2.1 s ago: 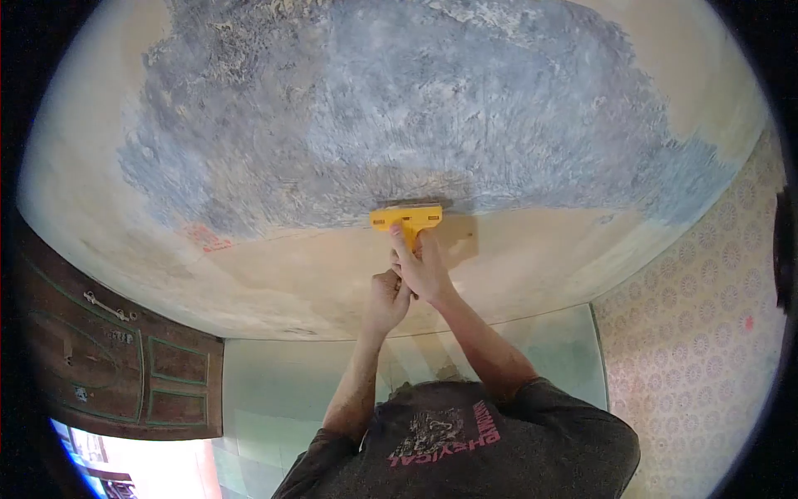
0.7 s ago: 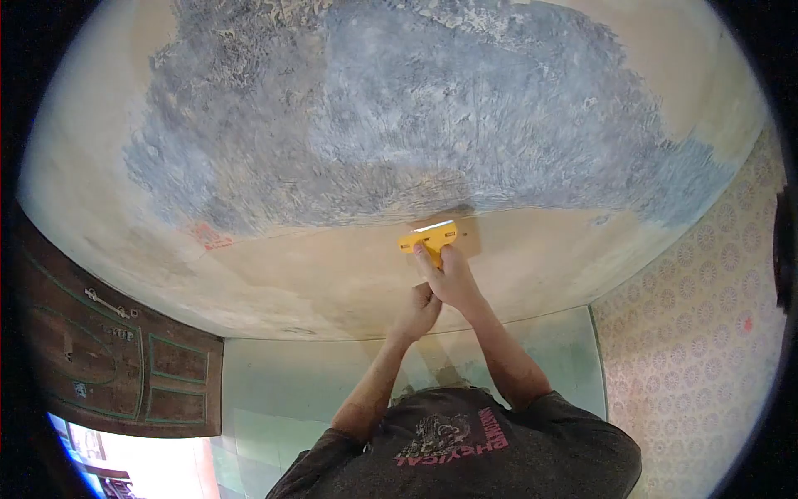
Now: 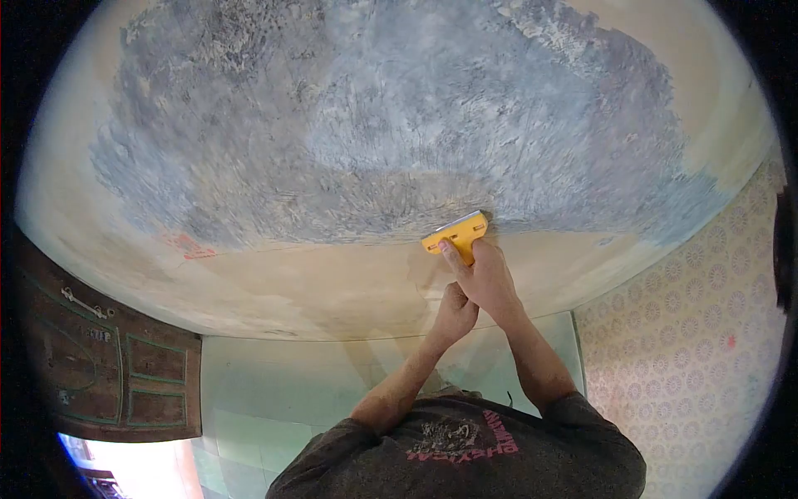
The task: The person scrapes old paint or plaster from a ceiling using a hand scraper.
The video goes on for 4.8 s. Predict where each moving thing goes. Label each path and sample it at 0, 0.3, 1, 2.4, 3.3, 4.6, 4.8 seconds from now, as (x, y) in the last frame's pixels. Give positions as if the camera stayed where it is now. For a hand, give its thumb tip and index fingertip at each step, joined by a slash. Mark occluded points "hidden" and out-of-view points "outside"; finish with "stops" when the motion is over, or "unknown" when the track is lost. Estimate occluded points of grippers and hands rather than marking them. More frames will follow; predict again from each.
yellow hand scraper: (458, 237) (434, 232) (439, 230) (441, 230) (478, 359) (534, 351) (537, 348)
folded piece of sandpaper: hidden hidden hidden hidden (458, 374) (513, 369) (502, 359)
left hand: (478, 290)/(484, 294) (457, 287)/(466, 288) (469, 283)/(478, 285) (467, 287)/(472, 303) (449, 365)/(459, 363) (514, 363)/(505, 364) (500, 358)/(499, 360)
right hand: (446, 248)/(465, 257) (418, 247)/(441, 256) (424, 243)/(447, 250) (423, 241)/(450, 255) (466, 366)/(464, 368) (517, 362)/(515, 362) (520, 354)/(519, 355)

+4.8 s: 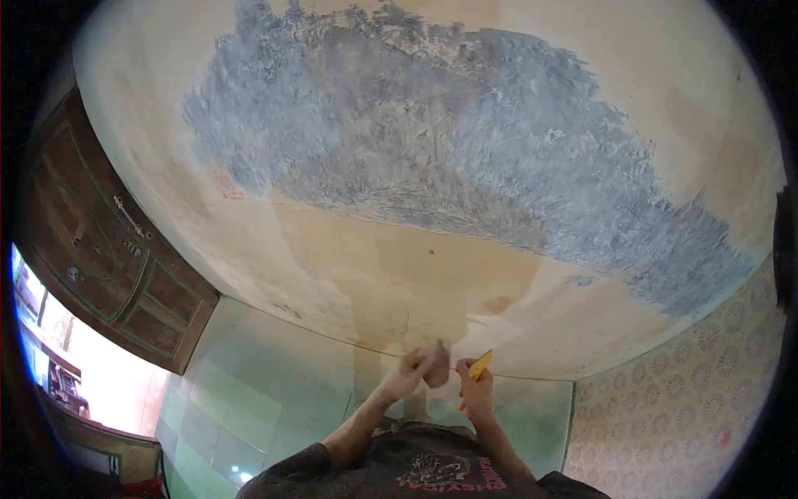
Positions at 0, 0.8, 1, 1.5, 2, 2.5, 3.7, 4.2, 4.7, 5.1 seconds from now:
yellow hand scraper: (478, 368) (504, 387) (506, 379) (470, 365) (492, 378) (493, 324) (439, 180) (441, 175) (434, 185) (387, 187)
folded piece of sandpaper: (436, 363) (396, 205) (263, 171) (336, 175) (404, 185) (424, 228) (290, 170) stops
left hand: (433, 360)/(434, 365) (377, 217)/(382, 196) (287, 178)/(278, 165) (334, 188)/(329, 174) (378, 198)/(386, 193) (411, 250)/(426, 232) (289, 179)/(282, 159) (284, 181)/(282, 159) (281, 185)/(285, 163) (285, 186)/(287, 165)
right hand: (456, 366)/(457, 369) (503, 368)/(500, 378) (502, 361)/(500, 371) (463, 347)/(461, 357) (486, 365)/(483, 372) (483, 329)/(482, 335) (436, 186)/(426, 206) (438, 180)/(432, 199) (431, 192)/(423, 207) (388, 186)/(382, 204)

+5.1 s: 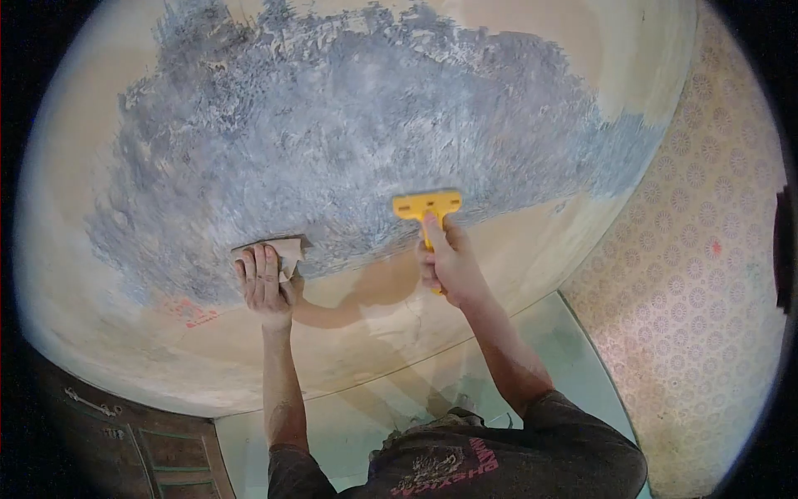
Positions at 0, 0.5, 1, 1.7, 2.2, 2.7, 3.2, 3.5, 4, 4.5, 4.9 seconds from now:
yellow hand scraper: (428, 212) (418, 205) (418, 205) (442, 169) (457, 156) (459, 157) (462, 154) (464, 142) (483, 171) (490, 166) (489, 147)
right hand: (432, 210)/(428, 231) (418, 208)/(417, 223) (419, 206)/(415, 219) (444, 168)/(430, 197) (459, 153)/(444, 178) (461, 156)/(454, 181) (466, 153)/(461, 177) (467, 143)/(464, 169) (481, 175)/(472, 193) (494, 205)/(494, 164) (485, 190)/(478, 148)

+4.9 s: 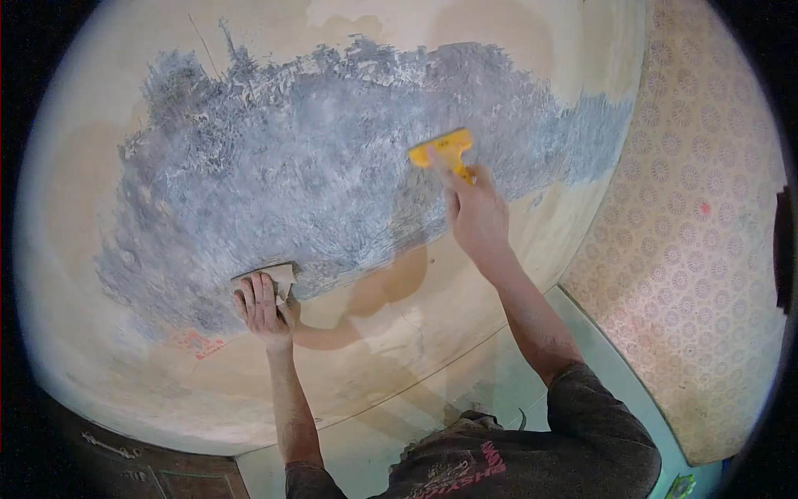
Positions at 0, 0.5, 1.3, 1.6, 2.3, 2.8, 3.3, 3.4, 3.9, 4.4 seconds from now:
yellow hand scraper: (445, 153) (427, 152) (408, 245) (400, 222) (424, 293) (409, 271) (409, 261) (409, 262) (410, 262) (411, 254)
folded piece of sandpaper: (276, 278) (277, 277) (277, 278) (277, 279) (303, 319) (410, 304) (416, 290) (416, 292) (418, 292) (423, 285)
left hand: (277, 295)/(263, 274) (278, 295)/(263, 273) (277, 296)/(264, 276) (276, 297)/(265, 276) (291, 330)/(298, 324) (392, 288)/(404, 291) (395, 269)/(419, 276) (395, 268)/(416, 276) (396, 270)/(421, 277) (399, 265)/(423, 265)
right hand: (450, 193)/(434, 156) (424, 186)/(412, 147) (409, 274)/(397, 246) (396, 259)/(387, 227) (429, 306)/(420, 311) (420, 284)/(416, 292) (416, 273)/(416, 272) (414, 274)/(411, 277) (419, 277)/(416, 280) (417, 265)/(420, 260)

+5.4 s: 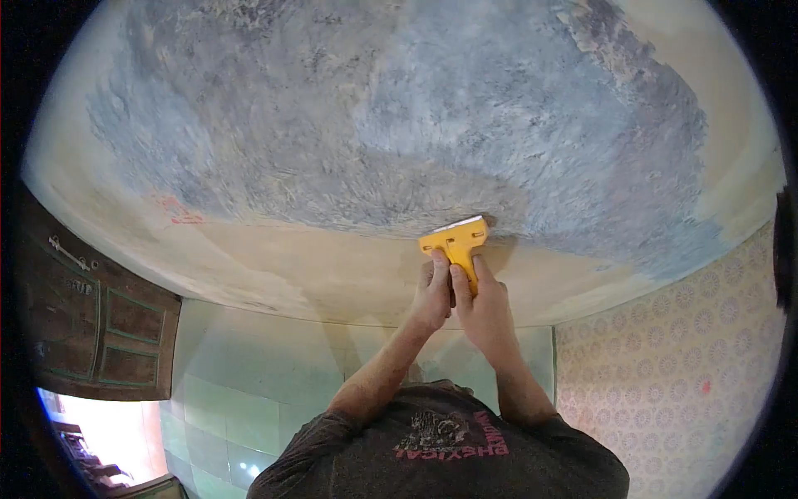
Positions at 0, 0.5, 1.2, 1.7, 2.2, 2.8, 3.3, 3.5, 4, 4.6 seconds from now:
yellow hand scraper: (456, 243) (451, 243) (437, 234) (455, 237) (469, 240) (458, 236) (457, 241) (453, 236) (448, 240) (440, 253)
left hand: (428, 249)/(458, 269) (423, 251)/(456, 269) (414, 249)/(448, 259) (434, 244)/(456, 257) (450, 240)/(462, 270) (437, 240)/(458, 274) (434, 244)/(453, 276) (433, 238)/(449, 273) (424, 237)/(442, 255) (422, 253)/(424, 265)
right hand: (455, 270)/(465, 268) (451, 273)/(461, 262) (435, 266)/(448, 248) (446, 264)/(460, 251) (464, 265)/(469, 260) (456, 265)/(462, 262) (451, 265)/(463, 253) (445, 265)/(451, 255) (438, 263)/(438, 254) (430, 272)/(419, 271)

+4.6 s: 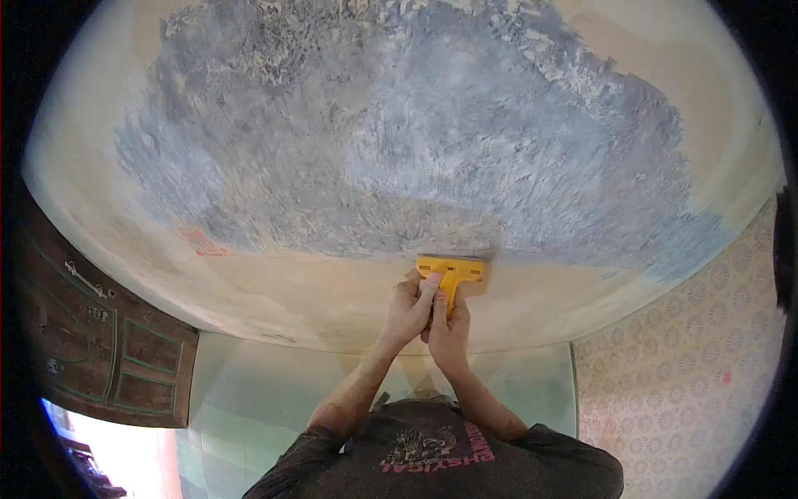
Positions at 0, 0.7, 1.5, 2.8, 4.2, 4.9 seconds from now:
yellow hand scraper: (450, 274) (449, 276) (446, 279) (431, 394) (492, 243) (486, 261)
folded piece of sandpaper: hidden hidden (427, 325) hidden (458, 259) (454, 274)
left hand: (433, 276)/(436, 287) (432, 277)/(433, 300) (430, 274)/(436, 298) (423, 394)/(425, 407) (479, 258)/(477, 270) (474, 261)/(475, 275)
right hand: (441, 292)/(431, 292) (440, 295)/(429, 293) (441, 293)/(433, 293) (428, 401)/(422, 413) (486, 277)/(465, 276) (484, 284)/(467, 283)

